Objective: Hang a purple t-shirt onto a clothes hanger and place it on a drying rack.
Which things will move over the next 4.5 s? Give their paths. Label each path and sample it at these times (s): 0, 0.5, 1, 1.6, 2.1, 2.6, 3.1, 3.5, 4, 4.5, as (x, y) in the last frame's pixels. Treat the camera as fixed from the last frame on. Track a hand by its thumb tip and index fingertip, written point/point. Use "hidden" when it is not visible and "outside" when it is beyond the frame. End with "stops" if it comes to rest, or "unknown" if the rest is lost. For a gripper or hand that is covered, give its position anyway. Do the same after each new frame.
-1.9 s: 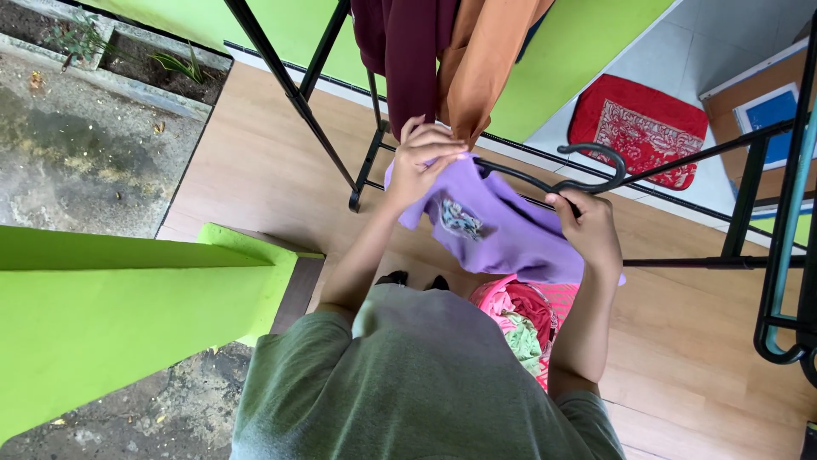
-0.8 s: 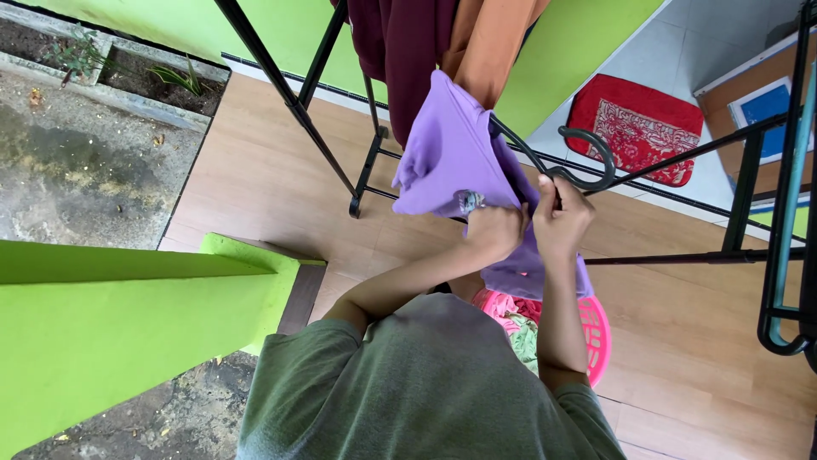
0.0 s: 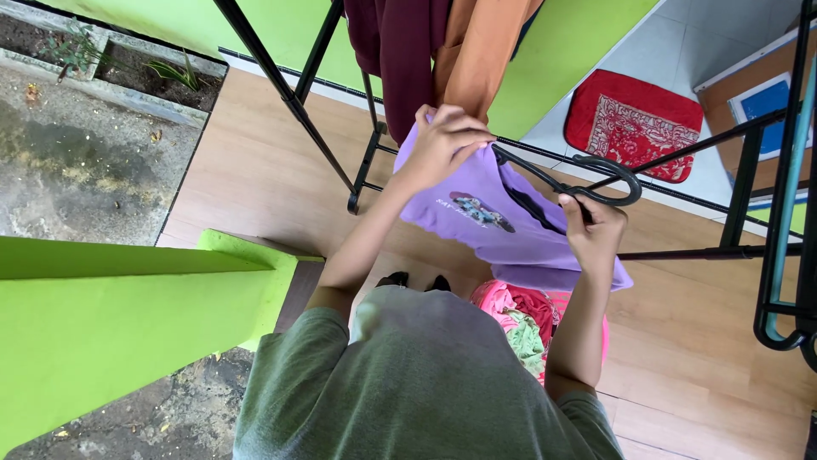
purple printed t-shirt: (500, 224) (505, 221) (516, 206) (523, 187) (529, 203) (534, 204) (541, 196) (539, 203) (495, 210) (512, 212)
black plastic clothes hanger: (562, 190) (558, 188) (661, 190) (717, 183) (702, 176) (693, 171) (614, 152) (589, 154) (543, 138) (513, 146)
left hand: (482, 142)/(486, 134) (491, 158)/(492, 155) (416, 176)/(409, 147) (394, 192)/(394, 168) (433, 203)/(431, 170) (335, 163)/(336, 148) (429, 146)/(412, 108) (481, 146)/(472, 137) (434, 129)/(426, 119) (419, 145)/(415, 135)
right hand: (564, 196)/(568, 197) (559, 194)/(562, 197) (656, 199)/(658, 203) (727, 200)/(732, 198) (705, 180)/(706, 179) (686, 178)/(690, 189) (611, 157)/(618, 162) (595, 163)/(601, 162) (619, 210)/(626, 194) (636, 200)/(631, 193)

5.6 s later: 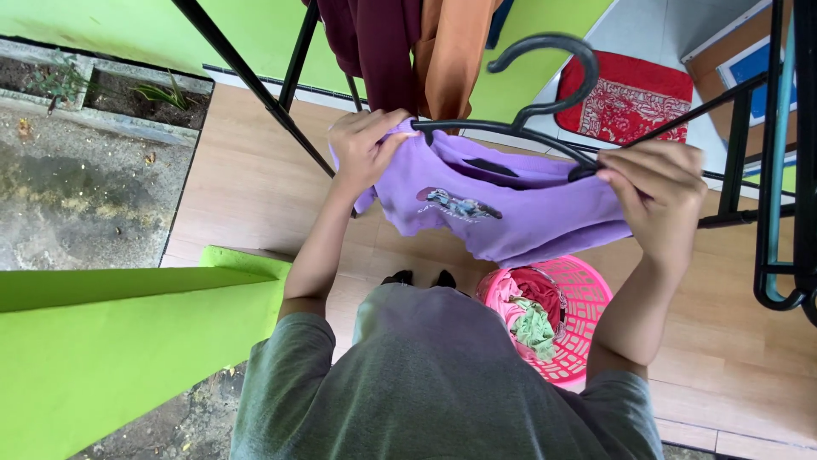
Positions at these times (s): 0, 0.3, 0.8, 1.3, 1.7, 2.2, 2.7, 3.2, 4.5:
purple printed t-shirt: (492, 201) (491, 191) (477, 161) (496, 163) (475, 188) (513, 190) (510, 181) (521, 171) (466, 195)
black plastic clothes hanger: (517, 129) (523, 119) (501, 81) (468, 91) (499, 125) (595, 149) (628, 135) (638, 118) (517, 161)
left hand: (413, 132)/(402, 113) (420, 123)/(408, 103) (397, 95)/(380, 77) (378, 111)/(360, 99) (404, 135)/(394, 119) (363, 174)/(370, 131) (334, 179)/(337, 161) (296, 147)/(301, 140) (550, 158)/(529, 169)
right hand: (596, 181)/(614, 155) (602, 139)/(605, 146) (609, 191)/(612, 182) (715, 177)/(715, 153) (575, 161)/(604, 147) (684, 187)/(737, 172) (704, 173)/(754, 157) (717, 177)/(778, 159) (541, 242)/(569, 241)

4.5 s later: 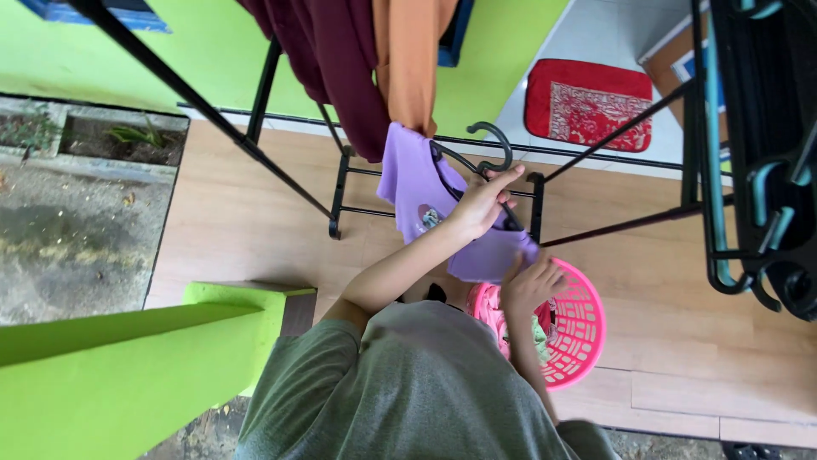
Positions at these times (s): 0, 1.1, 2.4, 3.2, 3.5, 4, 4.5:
purple printed t-shirt: (440, 211) (463, 206) (444, 207) (416, 243) (416, 251) (422, 224) (422, 229)
black plastic clothes hanger: (485, 175) (450, 156) (414, 162) (420, 201) (434, 215) (412, 186) (415, 183)
left hand: (516, 169)/(498, 181) (474, 154)/(459, 145) (437, 167)/(421, 162) (446, 209)/(439, 203) (458, 226)/(446, 221) (444, 194)/(428, 187) (442, 195)/(421, 186)
right hand: (518, 250)/(545, 247) (559, 203)/(586, 184) (583, 217)/(582, 204) (501, 217)/(497, 210) (502, 220)/(494, 218) (529, 234)/(561, 193) (514, 240)/(537, 207)

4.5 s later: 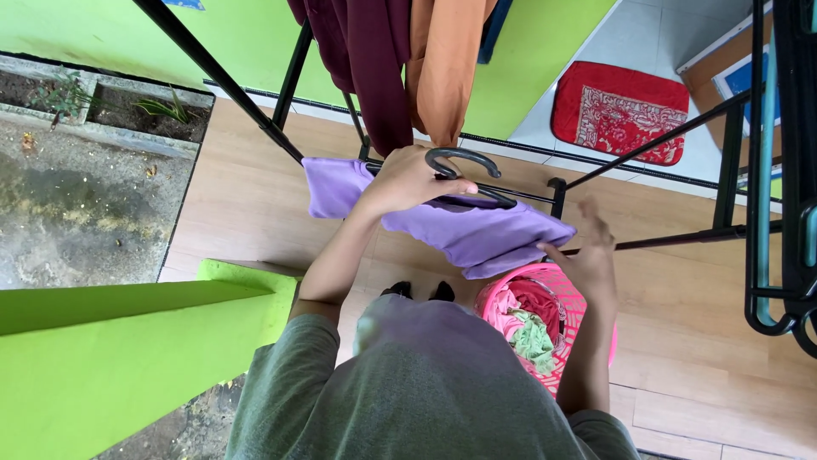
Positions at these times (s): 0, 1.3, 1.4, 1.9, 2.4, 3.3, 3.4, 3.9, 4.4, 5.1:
purple printed t-shirt: (449, 226) (499, 237) (499, 239) (474, 239) (468, 234) (478, 201) (479, 206) (487, 203) (505, 205) (461, 194)
black plastic clothes hanger: (447, 179) (538, 203) (531, 204) (508, 208) (502, 198) (586, 166) (569, 169) (591, 155) (545, 154) (495, 137)
left hand: (474, 194)/(452, 183) (431, 191)/(431, 167) (447, 194)/(447, 174) (431, 191)/(430, 189) (424, 189)/(426, 176) (324, 189)/(329, 182) (337, 183)/(342, 182) (357, 192)/(345, 184) (359, 159)/(347, 152) (469, 141)/(453, 135)
right hand: (539, 246)/(567, 213) (544, 213)/(547, 207) (539, 214)/(542, 209) (513, 217)/(512, 207) (504, 205)/(506, 197) (588, 166)/(592, 163) (574, 170)/(581, 163) (590, 156)/(596, 154) (557, 155)/(558, 151) (530, 209)/(541, 206)

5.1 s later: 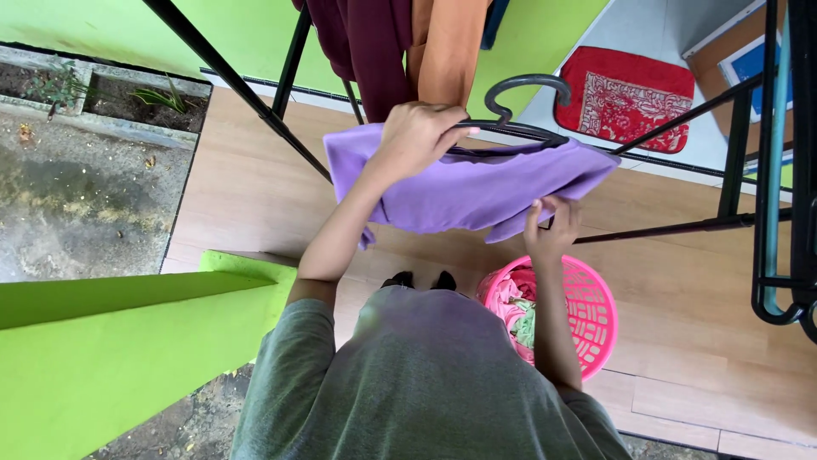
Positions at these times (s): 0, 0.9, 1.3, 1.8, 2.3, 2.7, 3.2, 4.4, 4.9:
purple printed t-shirt: (466, 185) (476, 162) (494, 172) (438, 204) (475, 217) (479, 214) (468, 196) (472, 213) (479, 217)
black plastic clothes hanger: (502, 126) (428, 96) (453, 108) (517, 171) (500, 163) (508, 172) (542, 167) (501, 156) (505, 163)
left hand: (474, 130)/(458, 125) (411, 112)/(401, 107) (438, 121)/(427, 124) (486, 175)/(472, 162) (448, 154)/(413, 148) (457, 166)/(451, 167) (463, 173)/(451, 174) (457, 163)/(439, 155) (462, 172)/(448, 161)
right hand: (536, 200)/(547, 197) (590, 165)/(595, 173) (614, 169)/(618, 180) (538, 185)/(542, 182) (526, 180)/(528, 177) (531, 197)/(536, 187) (551, 188)/(553, 183) (564, 204)/(571, 174) (528, 198)/(565, 147)

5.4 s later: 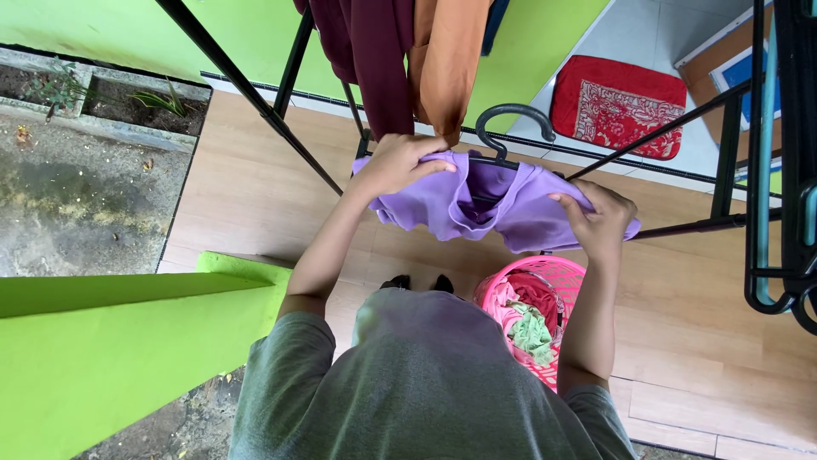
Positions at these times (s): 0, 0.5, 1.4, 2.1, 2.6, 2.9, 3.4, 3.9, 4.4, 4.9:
purple printed t-shirt: (492, 207) (482, 216) (482, 192) (506, 191) (549, 185) (547, 214) (520, 219) (506, 221) (491, 193) (492, 179)
black plastic clothes hanger: (499, 161) (487, 160) (537, 154) (581, 115) (631, 91) (590, 157) (589, 176) (562, 173) (542, 144) (573, 129)
left hand: (453, 169)/(438, 157) (439, 167)/(424, 158) (399, 144)/(403, 126) (359, 153)/(365, 131) (436, 162)/(444, 158) (520, 135)/(529, 105) (493, 151)/(500, 139) (484, 170)/(494, 149) (464, 139)/(464, 121) (388, 184)/(379, 168)
right hand: (552, 192)/(572, 187) (560, 225)/(589, 188) (552, 111)/(553, 110) (621, 29)/(629, 74) outside/(714, 52) (685, 91)/(660, 141) (659, 147)/(667, 154) (614, 150)/(633, 141) (561, 104)/(593, 123) (608, 73)/(637, 118)

